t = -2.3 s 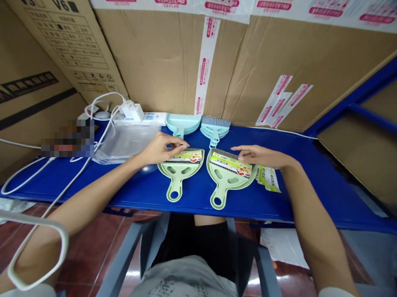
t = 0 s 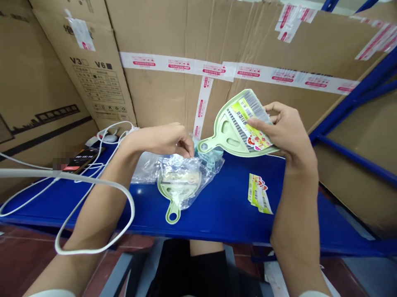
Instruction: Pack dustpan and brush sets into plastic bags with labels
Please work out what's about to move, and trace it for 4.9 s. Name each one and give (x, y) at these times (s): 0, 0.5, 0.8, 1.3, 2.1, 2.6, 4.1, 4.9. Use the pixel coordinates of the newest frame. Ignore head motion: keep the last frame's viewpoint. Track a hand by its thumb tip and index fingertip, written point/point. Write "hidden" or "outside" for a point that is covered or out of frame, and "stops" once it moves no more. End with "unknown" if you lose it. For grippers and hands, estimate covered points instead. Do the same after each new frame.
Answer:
green dustpan and brush set with label: (243, 128) (232, 136) (203, 154) (201, 133) (214, 126) (212, 127) (209, 130) (249, 154)
clear plastic bag: (189, 172) (195, 172) (186, 165) (194, 136) (208, 127) (206, 128) (210, 133) (249, 153)
left hand: (192, 157)/(193, 162) (206, 150)/(204, 153) (202, 145)/(201, 148) (189, 108)/(188, 104) (189, 119)/(194, 119) (186, 119)/(191, 117) (183, 115)/(190, 118) (189, 119)/(197, 123)
right hand: (247, 122)/(252, 112) (236, 126)/(242, 120) (203, 143)/(214, 138) (205, 126)/(214, 129) (224, 122)/(223, 118) (223, 121)/(223, 117) (226, 122)/(222, 124) (251, 139)/(246, 138)

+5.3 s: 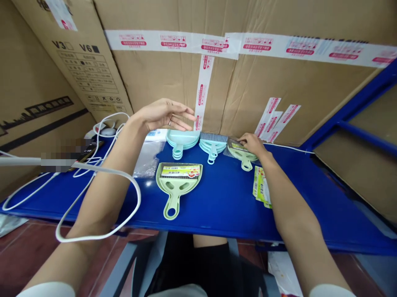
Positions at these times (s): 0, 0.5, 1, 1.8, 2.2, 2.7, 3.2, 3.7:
clear plastic bag: (243, 149) (236, 154) stops
left hand: (187, 110)/(194, 112) (177, 102)/(186, 102) (179, 102)/(185, 105) (176, 145)/(180, 143) (178, 147)/(182, 146) (179, 149)/(183, 148) (180, 150)/(184, 150) (184, 155)/(186, 155)
right hand: (243, 143)/(237, 141) (236, 160)/(243, 152) (245, 159)/(243, 155) (190, 199)/(190, 164) (192, 192)/(191, 169) (188, 197)/(193, 158) (199, 191)/(201, 165) (207, 181)/(207, 183)

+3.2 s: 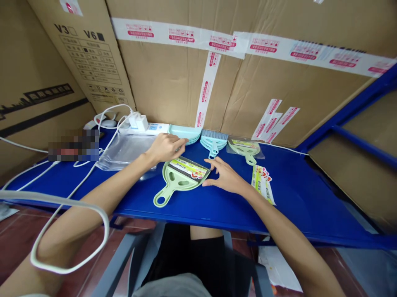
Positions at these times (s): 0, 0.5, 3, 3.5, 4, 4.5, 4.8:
green dustpan and brush set with label: (183, 176) (183, 175) (225, 157) (225, 157) (227, 154) (241, 148) (232, 159)
clear plastic bag: (126, 150) (126, 150) (133, 154) (133, 152) (137, 148) (182, 185) (185, 200)
left hand: (183, 144)/(187, 144) (186, 149)/(189, 149) (152, 145)/(145, 136) (154, 143)/(146, 137) (135, 131)/(132, 128) (193, 175)/(200, 172) (188, 174)/(192, 175)
right hand: (200, 184)/(202, 160) (209, 175)/(209, 177) (231, 145)/(233, 146) (232, 144)/(234, 147) (236, 141)/(238, 145) (250, 137)/(250, 138) (238, 146)/(237, 143)

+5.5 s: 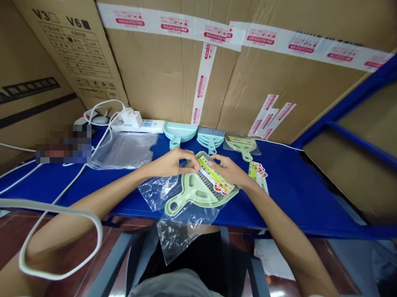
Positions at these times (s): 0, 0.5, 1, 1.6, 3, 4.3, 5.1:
green dustpan and brush set with label: (205, 184) (195, 195) (217, 151) (216, 153) (210, 147) stops
clear plastic bag: (180, 206) (179, 209) (197, 154) (206, 155) (204, 149) (213, 152) (213, 151)
left hand: (198, 173)/(198, 173) (196, 175)/(199, 173) (167, 121)/(175, 134) (191, 147)/(197, 144) (184, 142)/(189, 142) (182, 140)/(185, 141) (181, 139)/(182, 141)
right hand: (204, 166)/(205, 164) (195, 172)/(196, 172) (233, 140)/(230, 143) (231, 143)/(232, 138) (229, 143)/(235, 131) (230, 142)/(226, 138) (229, 146)/(230, 145)

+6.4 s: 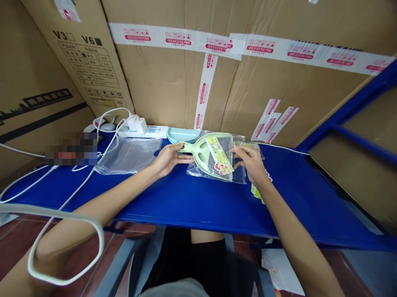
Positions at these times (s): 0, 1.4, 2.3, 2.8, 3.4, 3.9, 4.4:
green dustpan and brush set with label: (212, 155) (212, 154) (222, 150) (256, 140) (248, 146) stops
clear plastic bag: (215, 158) (215, 155) (224, 151) (254, 139) (247, 144) stops
left hand: (185, 144)/(187, 146) (184, 144)/(187, 146) (193, 149)/(199, 147) (194, 149)/(201, 155) (198, 154)/(202, 158) (197, 154)/(202, 157) (182, 143)/(184, 143)
right hand: (233, 148)/(232, 151) (222, 160)/(222, 149) (233, 150)/(235, 141) (264, 136)/(263, 128) (246, 137)/(243, 136) (255, 158)/(254, 156) (243, 141)/(242, 141)

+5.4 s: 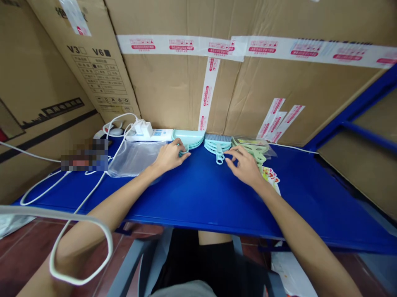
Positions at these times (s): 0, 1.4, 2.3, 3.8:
light blue dustpan: (189, 139) (189, 139) (199, 132) (233, 197)
light blue dustpan: hidden hidden (199, 136) (180, 195)
left hand: (189, 153)/(185, 155) (189, 154)/(184, 155) (199, 159)/(193, 161) (183, 187)/(188, 178)
right hand: (228, 158)/(224, 155) (222, 165)/(217, 157) (243, 142)/(236, 137) (239, 188)/(239, 177)

